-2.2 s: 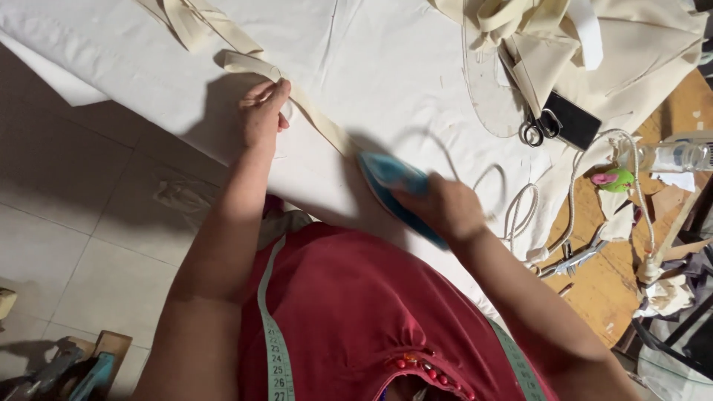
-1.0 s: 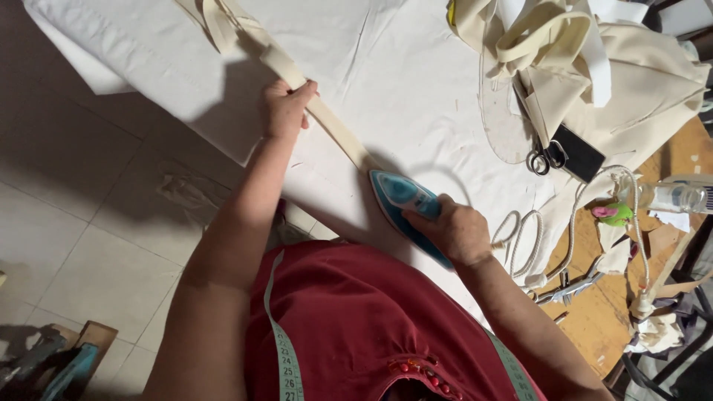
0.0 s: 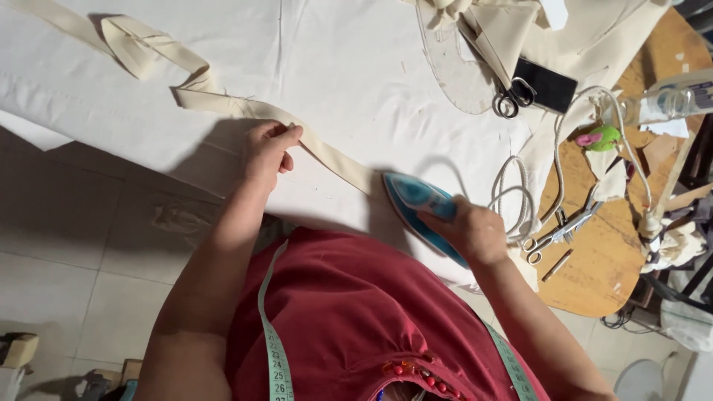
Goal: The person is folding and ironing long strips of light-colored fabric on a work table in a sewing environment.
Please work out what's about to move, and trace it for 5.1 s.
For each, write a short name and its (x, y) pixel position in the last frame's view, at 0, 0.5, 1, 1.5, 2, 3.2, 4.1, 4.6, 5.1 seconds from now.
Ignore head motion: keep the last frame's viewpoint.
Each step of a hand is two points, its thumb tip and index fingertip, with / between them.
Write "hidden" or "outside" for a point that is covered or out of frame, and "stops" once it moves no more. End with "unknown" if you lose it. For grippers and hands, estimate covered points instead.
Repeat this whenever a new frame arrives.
blue and white steam iron: (423, 212) (473, 198) (403, 195) (360, 151) (465, 233) (401, 194) (494, 224) (508, 163) (464, 234)
long cream fabric strip: (217, 102) (230, 69) (217, 49) (210, 61) (219, 60) stops
left hand: (301, 130)/(295, 140) (240, 77)/(233, 58) (236, 73)/(213, 53) (286, 111)/(279, 85) (312, 129)/(311, 110) (325, 151)/(319, 146) (327, 156)/(325, 147) (329, 145)/(325, 122) (251, 149)/(246, 126)
right hand: (421, 221)/(451, 216) (472, 200)/(501, 198) (406, 196)/(435, 193) (360, 156)/(397, 144) (461, 239)/(488, 243) (398, 203)/(427, 199) (489, 210)/(504, 232) (488, 157)/(518, 159) (449, 242)/(476, 242)

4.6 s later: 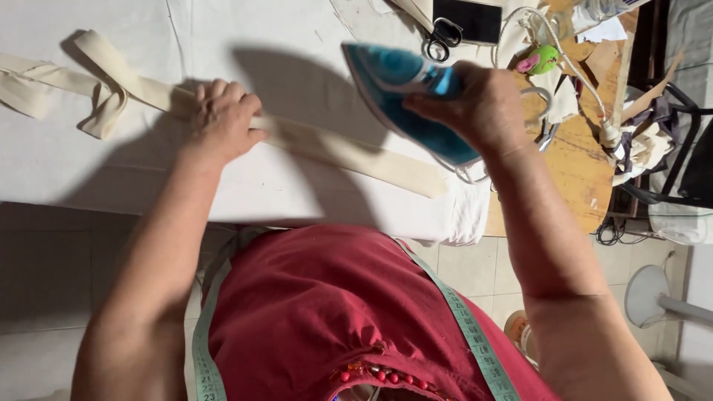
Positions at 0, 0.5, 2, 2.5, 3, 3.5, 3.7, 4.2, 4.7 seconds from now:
blue and white steam iron: (412, 98) (408, 191) (460, 159) stops
long cream fabric strip: (120, 76) (122, 74) (158, 90) (163, 63) (168, 63) (173, 61) (170, 69) (155, 85) (148, 103)
left hand: (265, 135)/(254, 113) (184, 160)/(175, 139) (395, 133)/(389, 134) (409, 129)/(414, 112) (403, 133)/(410, 148) (412, 158)/(435, 119) (414, 143)/(420, 138) (274, 143)/(267, 137) (272, 143)/(274, 134)
right hand: (412, 103)/(444, 97) (406, 201)/(435, 194) (412, 170)/(448, 140) (408, 151)/(415, 147) (424, 164)/(424, 155) (427, 170)/(435, 175) (425, 167)/(434, 176) (409, 146)/(424, 159) (349, 158)/(362, 170)

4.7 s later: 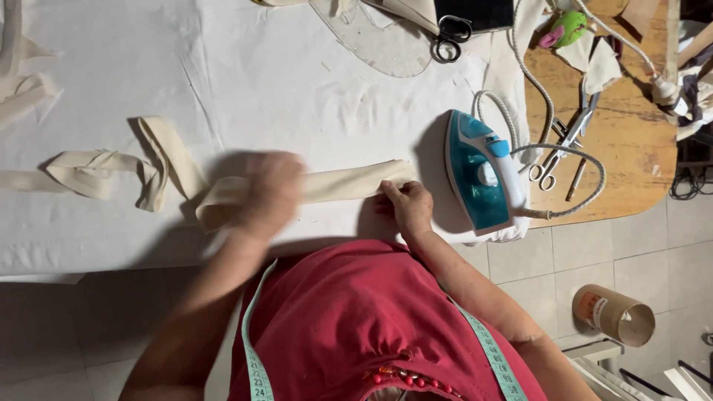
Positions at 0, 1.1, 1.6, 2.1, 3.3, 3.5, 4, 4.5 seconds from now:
long cream fabric strip: (185, 173) (187, 172) (186, 172) (185, 173) (178, 161) (177, 158) (181, 166) (182, 165)
left hand: (298, 181)/(298, 174) (378, 243)/(387, 187) (379, 245)/(393, 193) (372, 236)/(388, 200) (273, 174)/(249, 173) (268, 168)/(260, 161) (349, 233)/(355, 178) (351, 233)/(355, 178)
right hand: (372, 182)/(388, 189) (381, 198)/(390, 206) (382, 204)/(393, 211) (365, 229)/(381, 182) (354, 238)/(374, 182) (353, 238)/(373, 183) (354, 243)/(362, 187) (343, 241)/(358, 184)

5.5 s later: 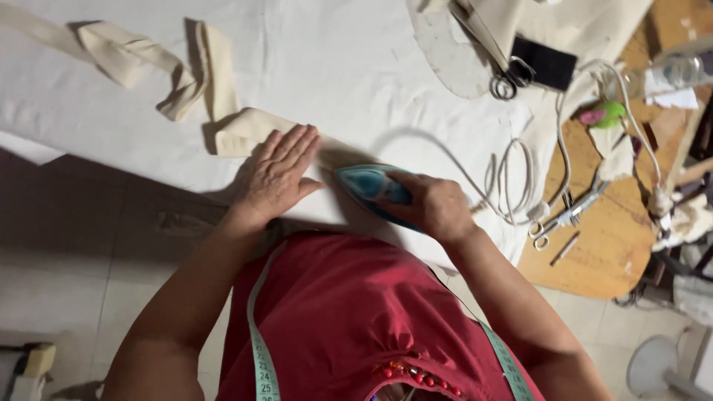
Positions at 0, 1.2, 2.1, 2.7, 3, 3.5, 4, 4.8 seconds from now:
blue and white steam iron: (384, 194) (312, 149) (427, 212) (348, 175) (337, 173) (351, 77) (433, 66) (432, 62)
long cream fabric strip: (221, 89) (208, 77) (209, 74) (215, 81) (214, 84) (211, 83) (203, 75) (127, 80)
left hand: (328, 187)/(320, 140) (261, 145)/(234, 111) (260, 139)/(224, 109) (246, 137)/(203, 114) (237, 147)/(195, 123) (224, 118)/(200, 113) (114, 47)/(106, 64) (126, 46)/(99, 52)
right hand: (381, 209)/(388, 172) (303, 152)/(312, 119) (422, 217)/(435, 188) (343, 180)/(351, 144) (327, 178)/(333, 140) (337, 57)/(359, 34) (435, 104)/(449, 86) (229, 125)/(255, 85)

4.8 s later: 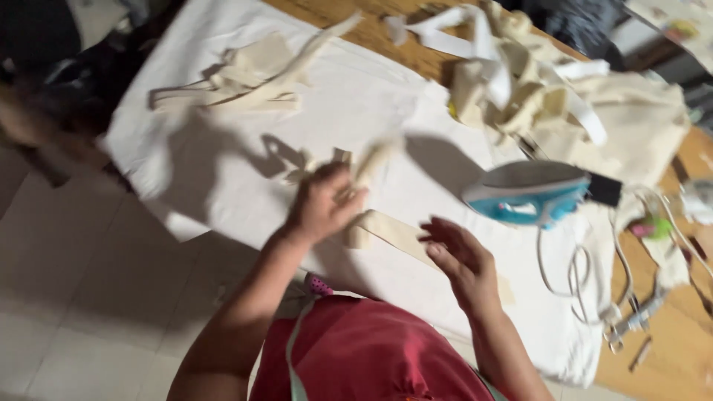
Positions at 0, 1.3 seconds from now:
long cream fabric strip: (359, 212) (570, 316)
left hand: (365, 192)/(345, 194) outside
right hand: (426, 245)/(434, 216) (681, 388)/(681, 374)

